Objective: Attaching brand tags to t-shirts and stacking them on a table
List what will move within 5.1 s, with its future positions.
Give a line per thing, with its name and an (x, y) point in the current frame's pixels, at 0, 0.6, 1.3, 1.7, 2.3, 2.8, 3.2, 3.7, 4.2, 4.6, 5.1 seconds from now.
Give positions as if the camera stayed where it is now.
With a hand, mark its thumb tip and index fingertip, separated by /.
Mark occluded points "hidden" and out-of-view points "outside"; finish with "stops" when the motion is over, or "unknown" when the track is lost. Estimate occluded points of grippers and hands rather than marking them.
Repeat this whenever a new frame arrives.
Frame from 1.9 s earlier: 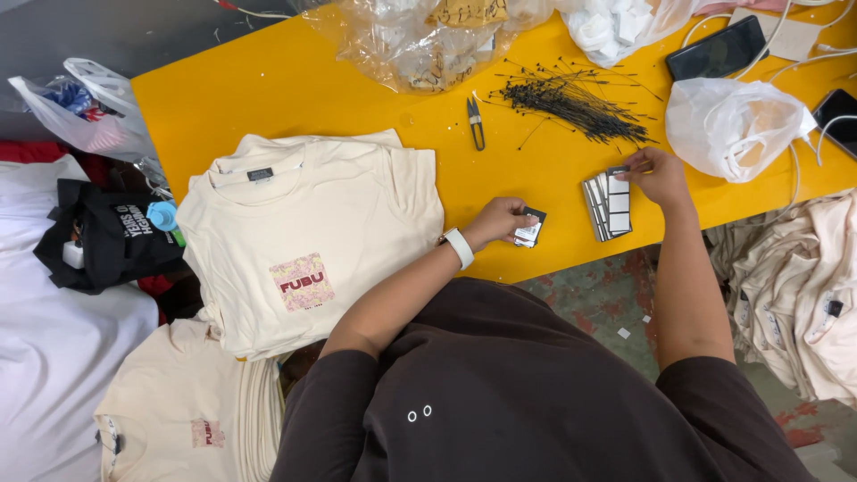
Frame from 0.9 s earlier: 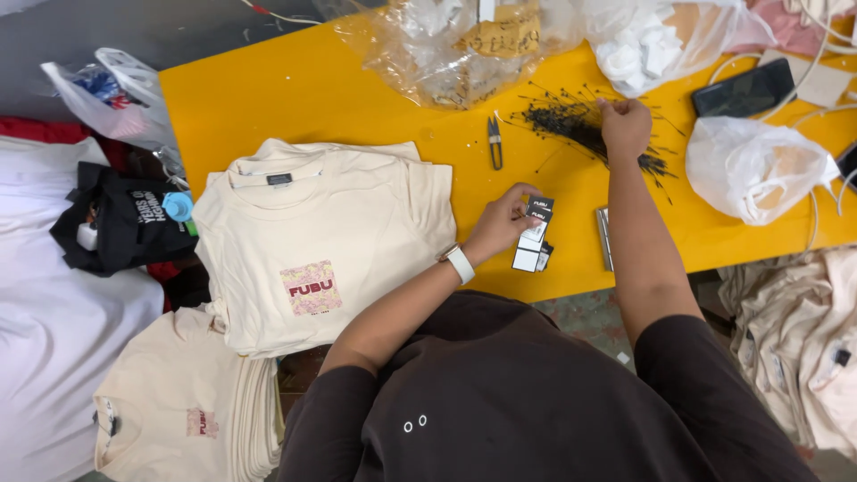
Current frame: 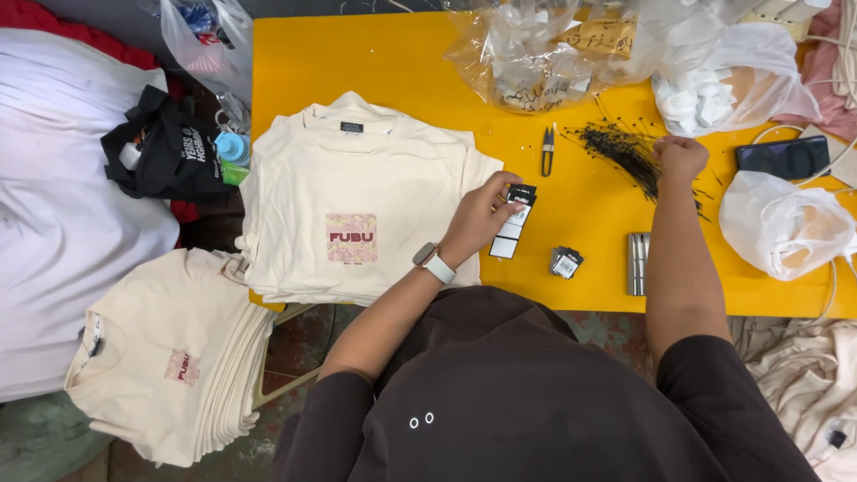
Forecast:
long black and white FUBU hang tag: (512, 224) (467, 245) (481, 237) (482, 243) (490, 249) (474, 254) (459, 244) (396, 260) (364, 241) (342, 228) (330, 197)
small barcode tag: (518, 205) (471, 226) (487, 218) (489, 225) (497, 231) (480, 235) (463, 225) (401, 240) hidden hidden hidden
thin black string fastener: hidden hidden hidden hidden (664, 144) (682, 145) (553, 174) (416, 231) (360, 236) (343, 207) (368, 183)
left hand: (520, 206)/(521, 181) (473, 228)/(470, 210) (490, 220)/(488, 200) (491, 226)/(491, 206) (498, 234)/(498, 213) (481, 237)/(481, 216) (462, 227)/(460, 205) (401, 235)/(400, 220) (349, 243)/(355, 233) (333, 216)/(333, 205) (361, 216)/(363, 208)
right hand: (658, 141)/(664, 139) (653, 147)/(651, 151) (664, 146)/(664, 154) (651, 145)/(652, 145) (682, 145)/(672, 146) (701, 144)/(705, 146) (561, 169)/(560, 171) (418, 231)/(415, 230) (367, 236)/(365, 239) (356, 213)/(349, 208) (385, 202)/(377, 195)

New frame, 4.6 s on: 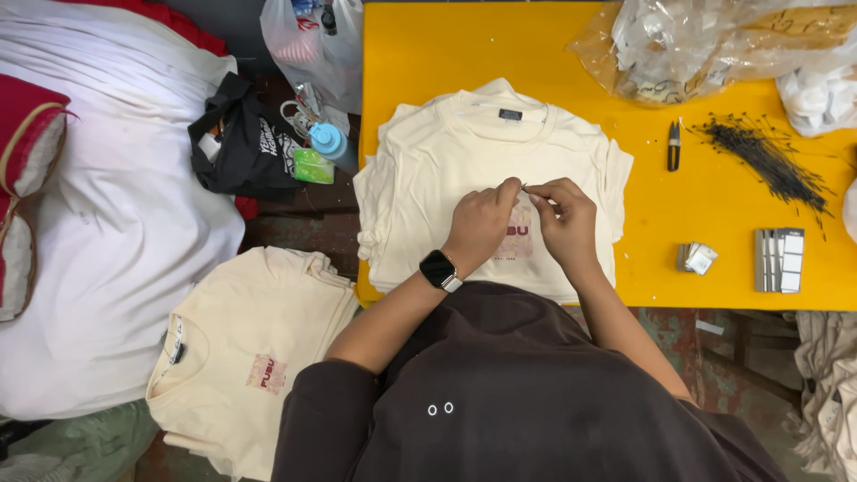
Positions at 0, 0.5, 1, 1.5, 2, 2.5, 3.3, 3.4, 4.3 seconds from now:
long black and white FUBU hang tag: (520, 212) (480, 182) (505, 196) (511, 199) (514, 197) (514, 197) (514, 197) (514, 197) (515, 169)
thin black string fastener: (525, 189) (530, 167) (535, 149) (540, 153) (540, 161) (543, 160) (540, 169) (535, 169) (515, 146)
left hand: (515, 198)/(517, 186) (533, 200)/(542, 190) (505, 127)/(508, 112) (509, 124)/(508, 125) (508, 128)/(509, 128) (510, 128)/(511, 128) (510, 136)/(513, 127) (523, 155)/(525, 154) (539, 182)/(544, 180)
right hand: (534, 196)/(530, 190) (536, 187)/(524, 181) (534, 107)/(535, 102) (541, 126)/(541, 124) (540, 125)/(541, 129) (542, 127)/(545, 130) (528, 148)/(535, 124) (526, 143)/(532, 122) (490, 121)/(491, 113)

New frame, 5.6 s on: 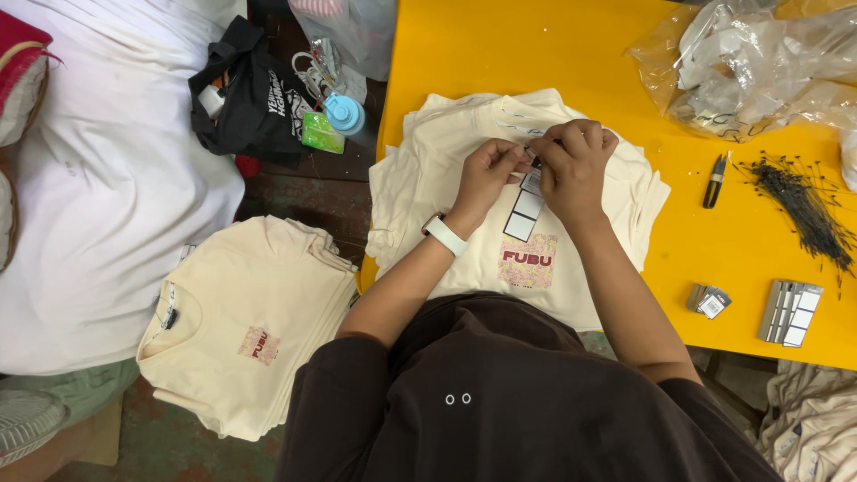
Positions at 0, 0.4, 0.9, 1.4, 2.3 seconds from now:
small barcode tag: (533, 181) (536, 183) (539, 186) (542, 189) (543, 196)
thin black string fastener: (528, 158) (522, 159) (519, 171) (535, 164) (543, 179)
cream FUBU t-shirt: (522, 220) (522, 220) (522, 220) (522, 220) (527, 236)
left hand: (519, 150)/(522, 151) (518, 158)/(519, 161) (513, 164)/(510, 171) (485, 180)/(492, 178) (379, 260)/(378, 265)
right hand: (543, 142)/(535, 150) (523, 147)/(513, 146) (519, 163)/(505, 160) (617, 182)/(622, 159) (700, 294)/(716, 289)

